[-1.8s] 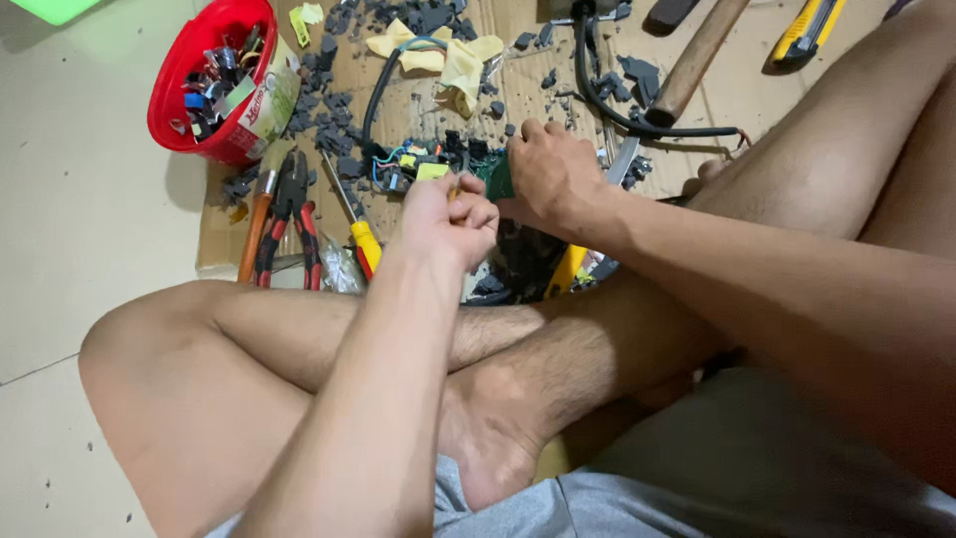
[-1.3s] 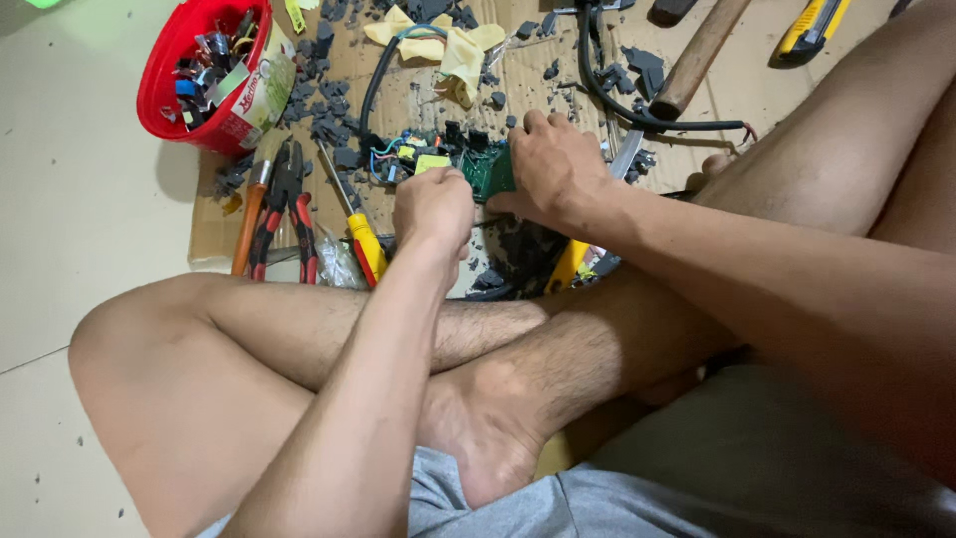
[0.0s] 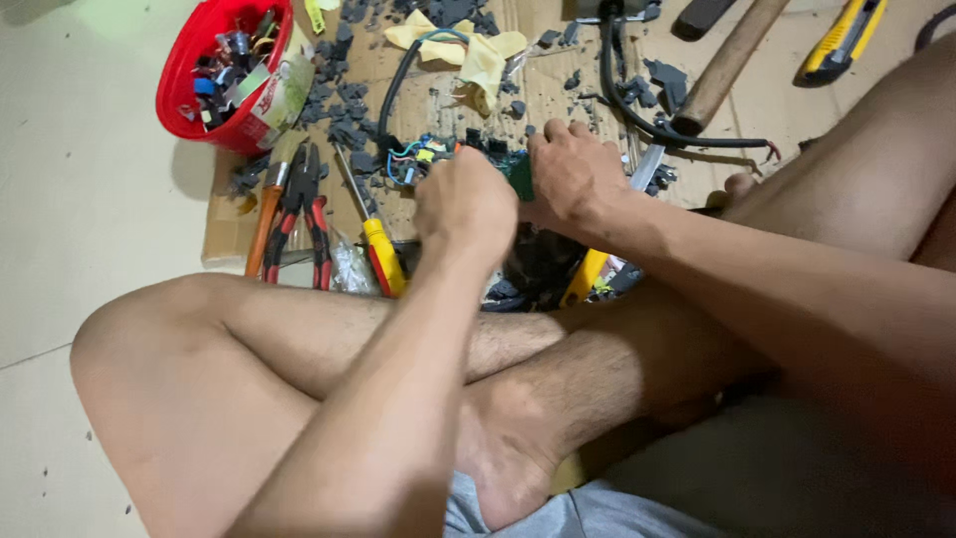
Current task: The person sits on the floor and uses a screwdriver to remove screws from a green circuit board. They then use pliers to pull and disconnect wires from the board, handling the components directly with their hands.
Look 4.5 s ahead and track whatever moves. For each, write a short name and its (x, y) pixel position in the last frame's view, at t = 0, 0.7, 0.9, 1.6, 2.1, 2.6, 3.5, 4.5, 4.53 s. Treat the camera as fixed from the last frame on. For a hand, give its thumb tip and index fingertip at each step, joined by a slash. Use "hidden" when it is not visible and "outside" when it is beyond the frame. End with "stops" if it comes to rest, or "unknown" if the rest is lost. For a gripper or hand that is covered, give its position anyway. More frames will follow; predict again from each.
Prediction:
small thin screwdriver: hidden hidden hidden hidden hidden (460, 154) (466, 173) (471, 191) (472, 190)
left hand: (489, 194)/(484, 197) (479, 163)/(489, 190) (463, 182)/(473, 191) (443, 198)/(452, 200) (486, 164)/(491, 172) (440, 175)/(453, 165) (477, 189)/(474, 191) (468, 198)/(477, 198) (469, 194)/(478, 197)
right hand: (516, 190)/(534, 163) (521, 232)/(544, 165) (503, 227)/(535, 164) (502, 229)/(539, 163) (513, 211)/(537, 168) (505, 229)/(538, 164) (513, 192)/(543, 168) (541, 164)/(547, 168) (542, 164)/(551, 172)

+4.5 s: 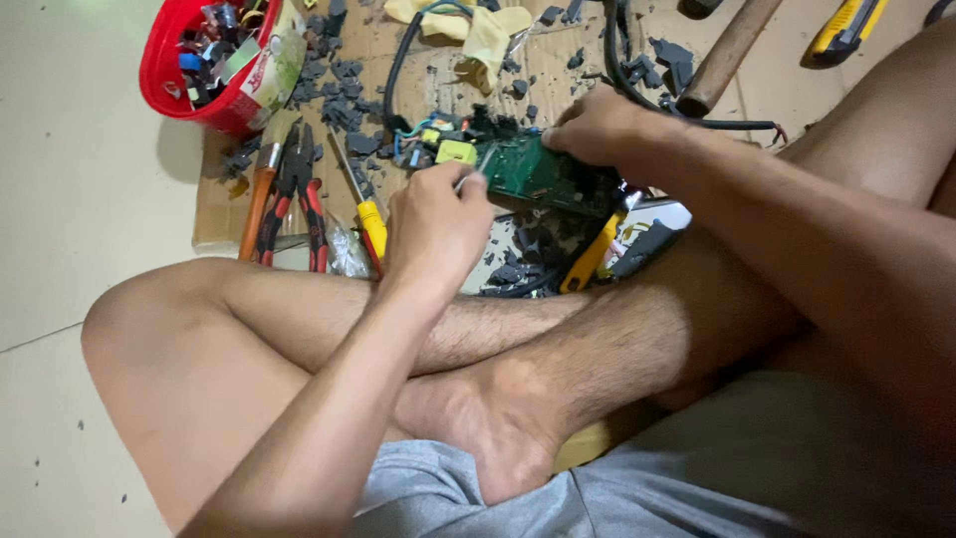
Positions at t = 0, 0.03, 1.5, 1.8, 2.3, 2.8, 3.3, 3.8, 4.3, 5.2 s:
green circuit board with attached wires: (511, 164) (513, 165) (525, 157) (545, 164) (562, 177) (571, 184) (501, 142) (496, 142) (547, 179) (553, 167)
small thin screwdriver: (475, 175) (477, 174) (508, 175) hidden hidden hidden hidden hidden hidden hidden
left hand: (473, 182)/(481, 182) (475, 178)/(483, 181) (523, 199)/(521, 198) (512, 158)/(517, 156) (527, 189)/(541, 173) (539, 156)/(548, 157) (580, 169)/(578, 174) (583, 165)/(582, 167) (520, 161)/(510, 159) (545, 169)/(521, 169)
right hand: (545, 148)/(550, 152) (546, 148)/(555, 156) (562, 153)/(549, 183) (553, 152)/(537, 183) (543, 158)/(538, 184) (546, 182)/(540, 183) (545, 168)/(551, 184) (540, 166)/(544, 186) (555, 164)/(550, 189) (557, 172)/(554, 192)

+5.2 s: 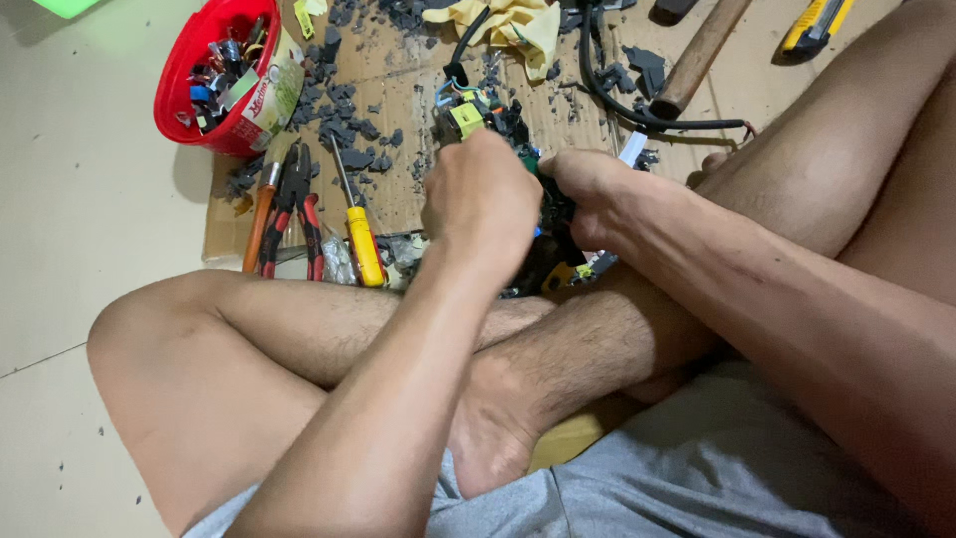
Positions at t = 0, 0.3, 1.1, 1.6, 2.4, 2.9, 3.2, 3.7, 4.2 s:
green circuit board with attached wires: (532, 172) (471, 126) (509, 180) (526, 189) (476, 128) (474, 123) (476, 123) (506, 178) (509, 182)
left hand: (509, 172)/(491, 174) (523, 178)/(519, 180) (491, 170)/(485, 179) (506, 172)/(504, 169) (535, 199)/(527, 193) (505, 157)/(542, 204) (533, 175)/(515, 181) (478, 154)/(478, 150) (475, 210)/(483, 204)
right hand: (535, 177)/(535, 196) (538, 172)/(544, 197) (531, 171)/(529, 194) (532, 170)/(534, 194) (531, 172)/(539, 192) (525, 167)/(534, 188) (525, 168)/(535, 190) (517, 158)/(511, 203) (537, 142)/(546, 176)

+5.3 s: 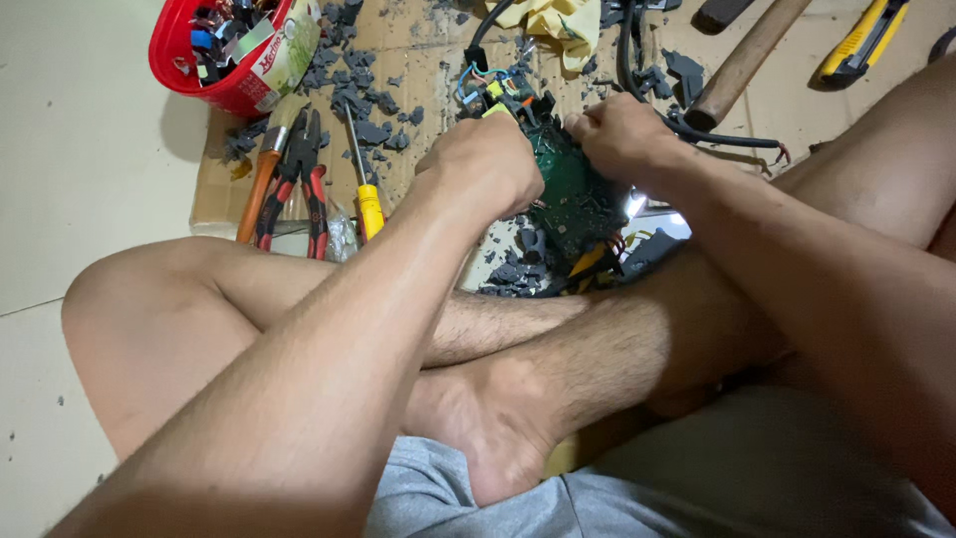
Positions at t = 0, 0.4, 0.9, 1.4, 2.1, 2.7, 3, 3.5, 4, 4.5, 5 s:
green circuit board with attached wires: (553, 167) (552, 170) (548, 170) (546, 171) (555, 176) (548, 167) (541, 159) (519, 164) stops
small thin screwdriver: (533, 200) (533, 201) (529, 199) (526, 164) (522, 160) (519, 157) (509, 161) (454, 147) (479, 163) (502, 152) hidden
left hand: (507, 201)/(504, 171) (504, 200)/(498, 176) (489, 197)/(491, 187) (524, 190)/(530, 189) (534, 172)/(536, 165) (514, 164)/(502, 162) (507, 174)/(499, 176) (457, 164)/(457, 174) (478, 185)/(471, 173) (504, 168)/(494, 164) (495, 165)/(486, 175)
right hand: (567, 126)/(575, 162) (570, 128)/(569, 151) (570, 129)/(575, 146) (566, 135)/(573, 153) (571, 130)/(584, 170) (529, 246)/(594, 176) (513, 223)/(585, 168) (542, 194)/(545, 118) (553, 215)/(572, 145) (549, 217)/(567, 143) (531, 209)/(552, 161)

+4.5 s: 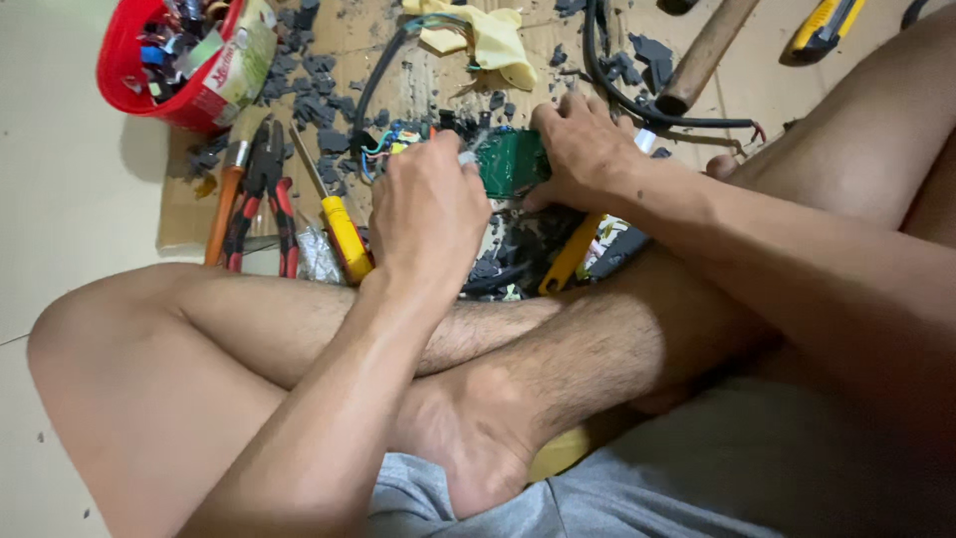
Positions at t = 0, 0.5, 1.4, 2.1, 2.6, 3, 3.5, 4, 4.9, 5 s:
small thin screwdriver: (466, 155) hidden hidden hidden hidden hidden hidden (466, 124) (463, 141) (460, 142)
left hand: (469, 172)/(460, 168) (460, 169)/(454, 179) (442, 172)/(451, 169) (450, 175)/(462, 169) (443, 163)/(456, 165) (452, 161)/(459, 158) (456, 158)/(465, 164) (469, 153)/(461, 162) (451, 154)/(457, 154) (456, 158)/(453, 147)
right hand: (524, 216)/(539, 139) (506, 210)/(525, 159) (512, 213)/(529, 165) (511, 205)/(526, 158) (507, 209)/(528, 161) (510, 204)/(526, 161) (513, 213)/(534, 169) (508, 215)/(531, 168) (497, 207)/(524, 157) (498, 209)/(524, 161)

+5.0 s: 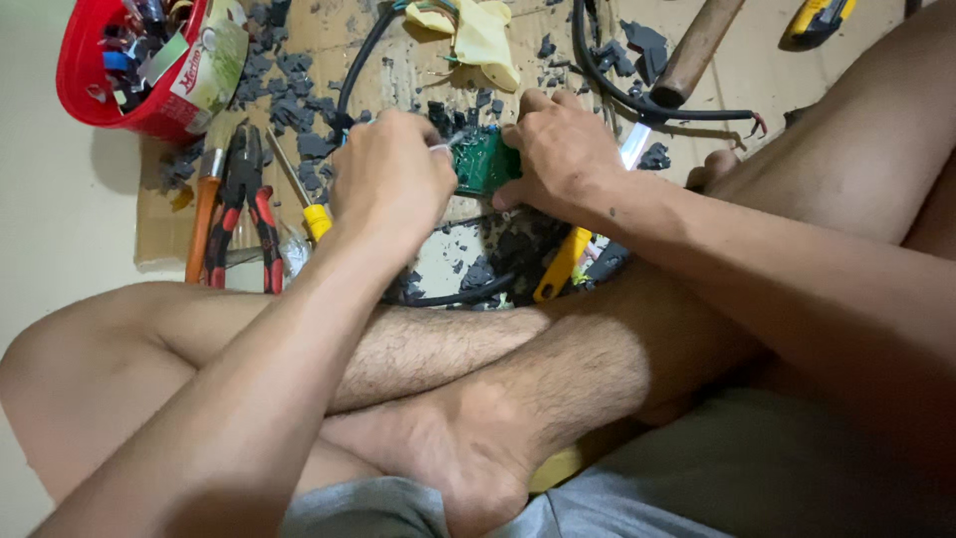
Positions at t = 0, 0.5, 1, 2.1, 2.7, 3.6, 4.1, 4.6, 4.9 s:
green circuit board with attached wires: (472, 160) (474, 159) (481, 159) (492, 141) (480, 156) (485, 156) (479, 158) (482, 158) (495, 156)
left hand: (441, 162)/(438, 150) (416, 177)/(425, 180) (430, 161)/(434, 168) (487, 178)/(461, 161) (401, 135)/(419, 158) (471, 151)/(453, 153) (455, 162)/(461, 171) (445, 177)/(443, 175) (465, 139)/(455, 163)

